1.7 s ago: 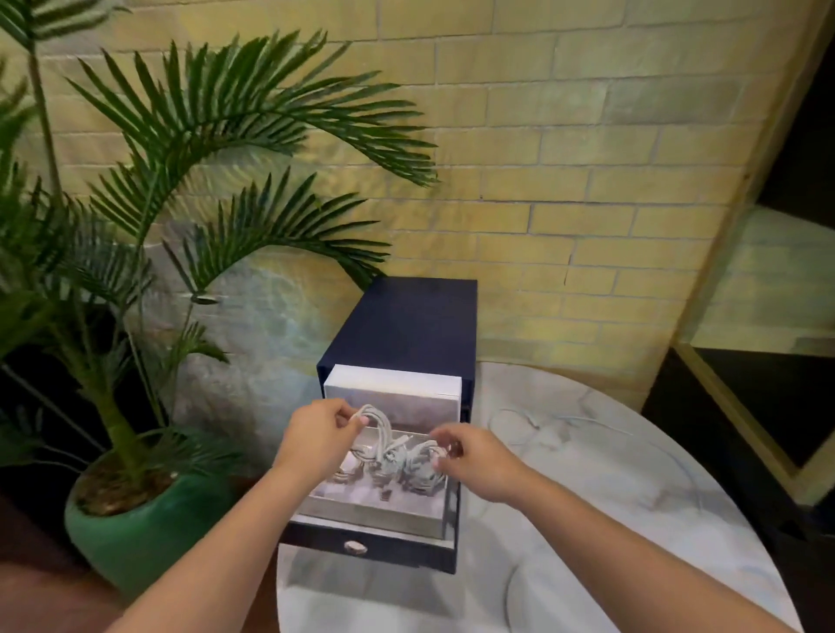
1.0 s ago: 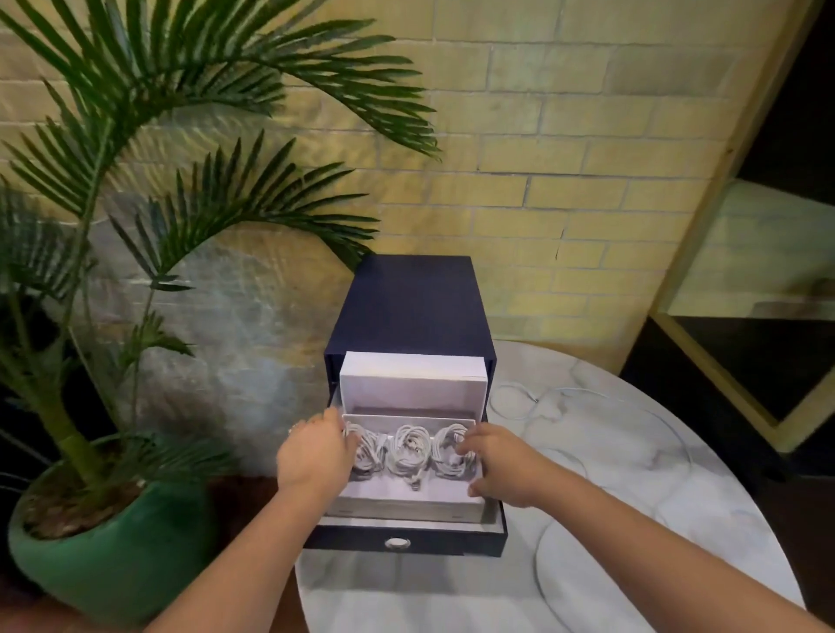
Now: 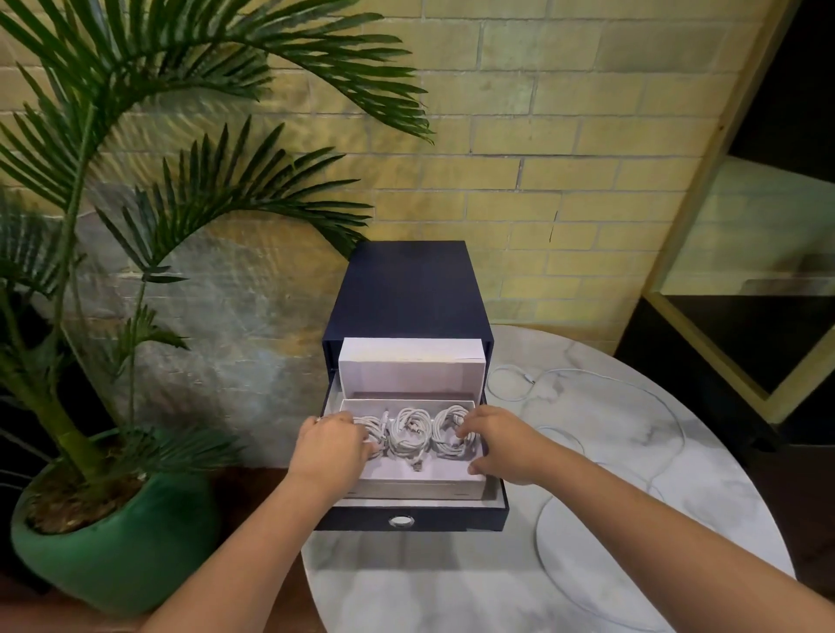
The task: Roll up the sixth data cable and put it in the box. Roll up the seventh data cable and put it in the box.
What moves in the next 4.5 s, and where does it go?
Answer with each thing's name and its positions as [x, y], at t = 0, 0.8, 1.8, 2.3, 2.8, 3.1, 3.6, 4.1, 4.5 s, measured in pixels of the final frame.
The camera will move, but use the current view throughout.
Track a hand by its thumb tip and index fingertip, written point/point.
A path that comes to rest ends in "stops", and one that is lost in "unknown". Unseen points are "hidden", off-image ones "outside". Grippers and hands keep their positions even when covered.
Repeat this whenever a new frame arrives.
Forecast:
white data cable: [540, 525] [540, 525] [540, 525] [622, 525] [630, 532] [665, 508] [721, 462] [705, 446] [704, 410]
left hand: [374, 433]/[367, 430] [376, 432]/[378, 431] [462, 411]/[466, 411] [605, 453]/[611, 455] [620, 477]/[617, 460] [653, 459]/[636, 423] [701, 371]/[721, 405] [705, 348]/[708, 342] [685, 341]/[702, 353]
right hand: [463, 465]/[453, 428] [462, 465]/[453, 429] [533, 431]/[523, 420] [663, 487]/[660, 469] [672, 497]/[655, 493] [687, 451]/[673, 454] [731, 366]/[733, 374] [693, 411]/[691, 420] [721, 374]/[704, 384]

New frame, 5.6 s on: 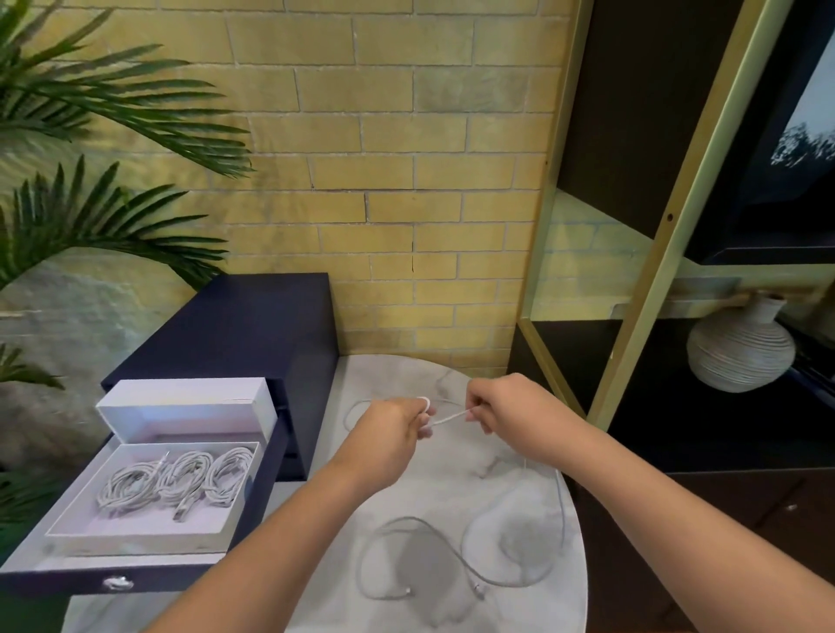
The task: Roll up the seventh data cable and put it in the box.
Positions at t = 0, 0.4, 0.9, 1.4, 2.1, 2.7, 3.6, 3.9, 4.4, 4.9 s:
white data cable: [450, 420] [440, 388] [423, 380] [411, 408] [428, 388] [421, 374] [434, 401] [426, 395] [406, 391] [440, 410]
left hand: [418, 409]/[427, 427] [423, 395]/[440, 419] [415, 352]/[442, 347] [409, 382]/[423, 378] [421, 392]/[442, 402] [417, 349]/[435, 333] [432, 406]/[442, 420] [422, 377]/[453, 388] [412, 367]/[427, 362] [433, 405]/[438, 434]
right hand: [467, 406]/[472, 416] [460, 372]/[457, 386] [455, 411]/[450, 433] [410, 436]/[423, 468] [439, 364]/[445, 373] [435, 403]/[433, 427] [451, 377]/[452, 385] [457, 385]/[451, 401] [416, 461]/[414, 469] [450, 400]/[458, 414]

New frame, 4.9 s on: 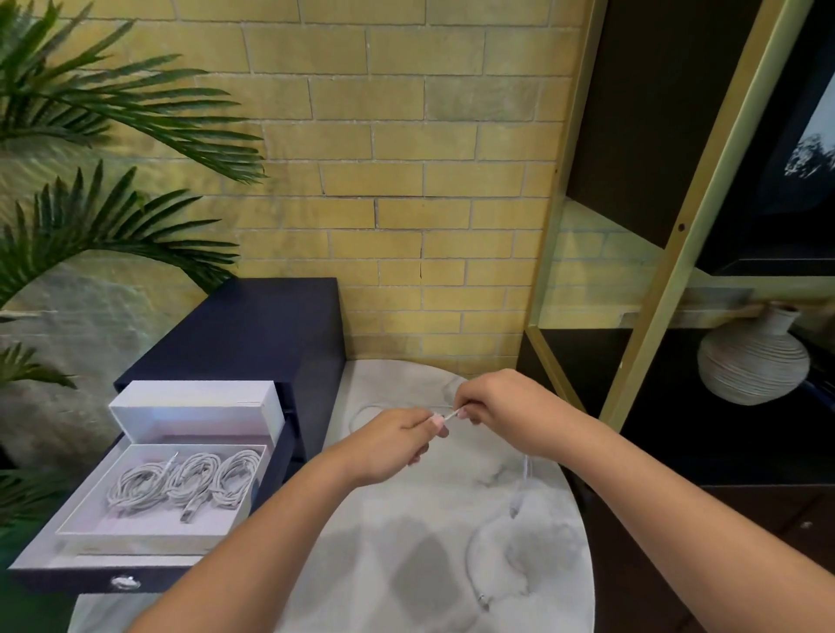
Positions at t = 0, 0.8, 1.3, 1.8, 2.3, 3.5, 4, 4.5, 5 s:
white data cable: [447, 418] [433, 425] [438, 419] [437, 406] [427, 399] [431, 416] [436, 421] [440, 430] [434, 425]
left hand: [440, 412]/[445, 441] [430, 385]/[425, 419] [436, 387]/[433, 425] [428, 378]/[445, 390] [413, 369]/[420, 399] [418, 380]/[427, 407] [430, 382]/[433, 414] [435, 402]/[444, 401] [419, 390]/[416, 410]
right hand: [458, 407]/[466, 422] [450, 396]/[435, 408] [434, 430]/[437, 406] [431, 429]/[436, 395] [431, 410]/[441, 392] [450, 391]/[454, 394] [441, 408]/[436, 411] [441, 411]/[436, 391] [441, 426]/[428, 385]

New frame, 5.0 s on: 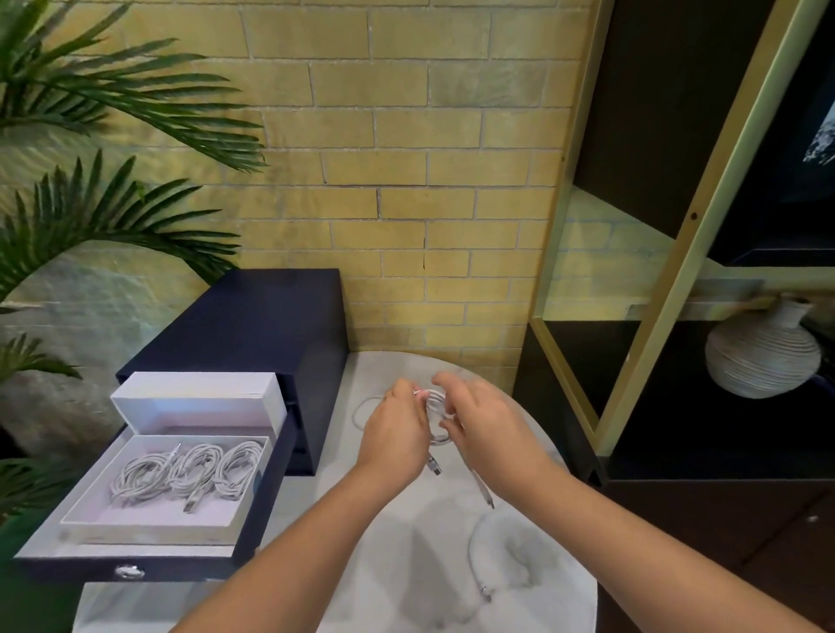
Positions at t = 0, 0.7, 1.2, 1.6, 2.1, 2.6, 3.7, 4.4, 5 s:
white data cable: [437, 418] [439, 438] [438, 437] [435, 422] [441, 409] [442, 416] [437, 390] [435, 400] [430, 415]
left hand: [422, 383]/[418, 402] [431, 408]/[425, 401] [435, 404]/[428, 404] [416, 387]/[420, 400] [434, 389]/[431, 394] [432, 402]/[432, 390] [420, 384]/[435, 401] [412, 387]/[425, 413] [417, 390]/[423, 390]
right hand: [444, 418]/[431, 378] [445, 421]/[434, 405] [441, 413]/[442, 419] [455, 402]/[452, 407] [446, 403]/[444, 398] [442, 413]/[444, 398] [452, 413]/[450, 411] [437, 410]/[433, 396] [440, 405]/[432, 402]

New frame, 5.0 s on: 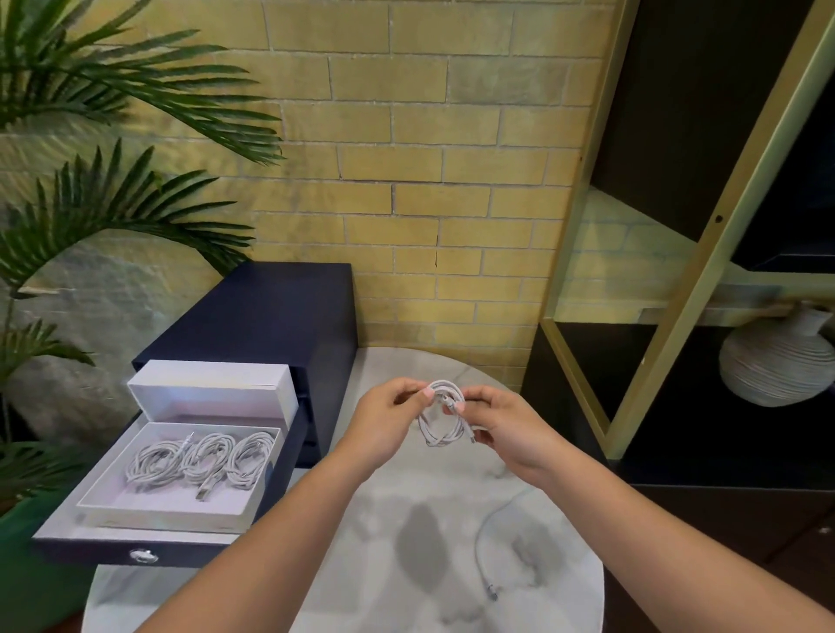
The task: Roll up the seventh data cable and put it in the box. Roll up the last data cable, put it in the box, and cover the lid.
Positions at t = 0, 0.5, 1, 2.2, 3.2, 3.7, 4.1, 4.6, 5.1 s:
white data cable: [442, 412] [335, 410] [183, 448] [156, 471] [138, 490] stops
white data cable: [506, 501] [506, 501] [506, 501] [506, 501] [506, 501] [485, 417] [474, 425] [472, 371] [390, 393]
left hand: [429, 387]/[435, 387] [314, 388]/[323, 387] [141, 420]/[163, 423] [131, 449]/[153, 437] [453, 528]/[462, 525] [483, 528]/[482, 547] [469, 429]/[483, 442] [450, 358]/[460, 380] [385, 346]/[388, 361]
right hand: [452, 403]/[444, 399] [337, 400]/[343, 384] [184, 440]/[175, 428] [167, 457]/[154, 449] [513, 516]/[490, 495] [521, 507]/[518, 506] [533, 462]/[532, 446] [488, 388]/[486, 389] [382, 433]/[383, 449]

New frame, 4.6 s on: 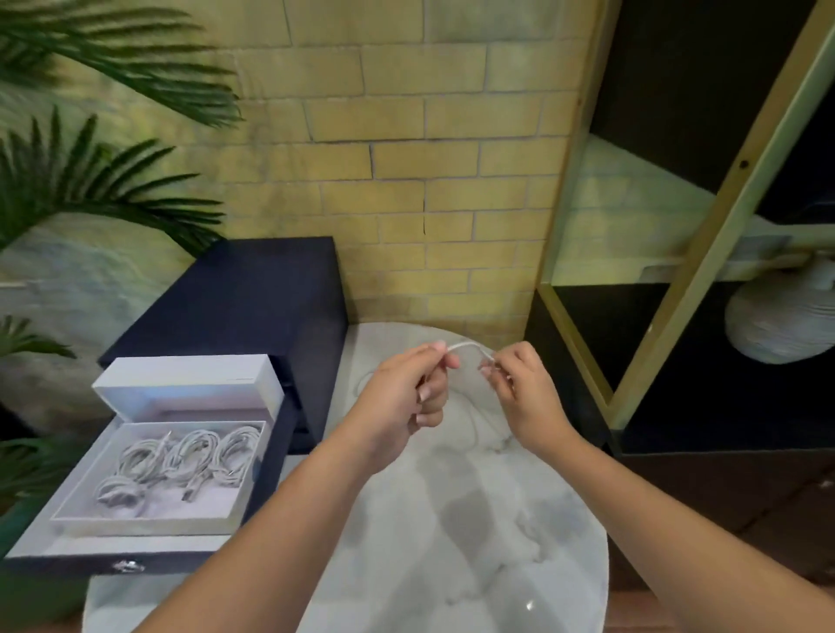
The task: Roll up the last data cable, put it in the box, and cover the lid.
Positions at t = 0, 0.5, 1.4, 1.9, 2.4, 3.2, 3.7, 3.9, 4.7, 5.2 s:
white data cable: [467, 347] [384, 376] [390, 409] [398, 367] [404, 397] [398, 391] [406, 409] [409, 400] [406, 397] [412, 384]
left hand: [440, 342]/[452, 367] [367, 332]/[372, 349] [353, 367]/[374, 358] [349, 353]/[382, 357] [363, 398]/[367, 424] [371, 401]/[364, 417] [370, 381]/[374, 414] [366, 365]/[371, 398] stops
right hand: [484, 368]/[482, 369] [369, 429]/[372, 443] [356, 447]/[362, 449] [407, 384]/[404, 407] [402, 386]/[407, 402] [383, 419]/[380, 429] [405, 375]/[398, 367] [391, 374]/[378, 388] [365, 406]/[373, 381] [379, 394]/[399, 362]

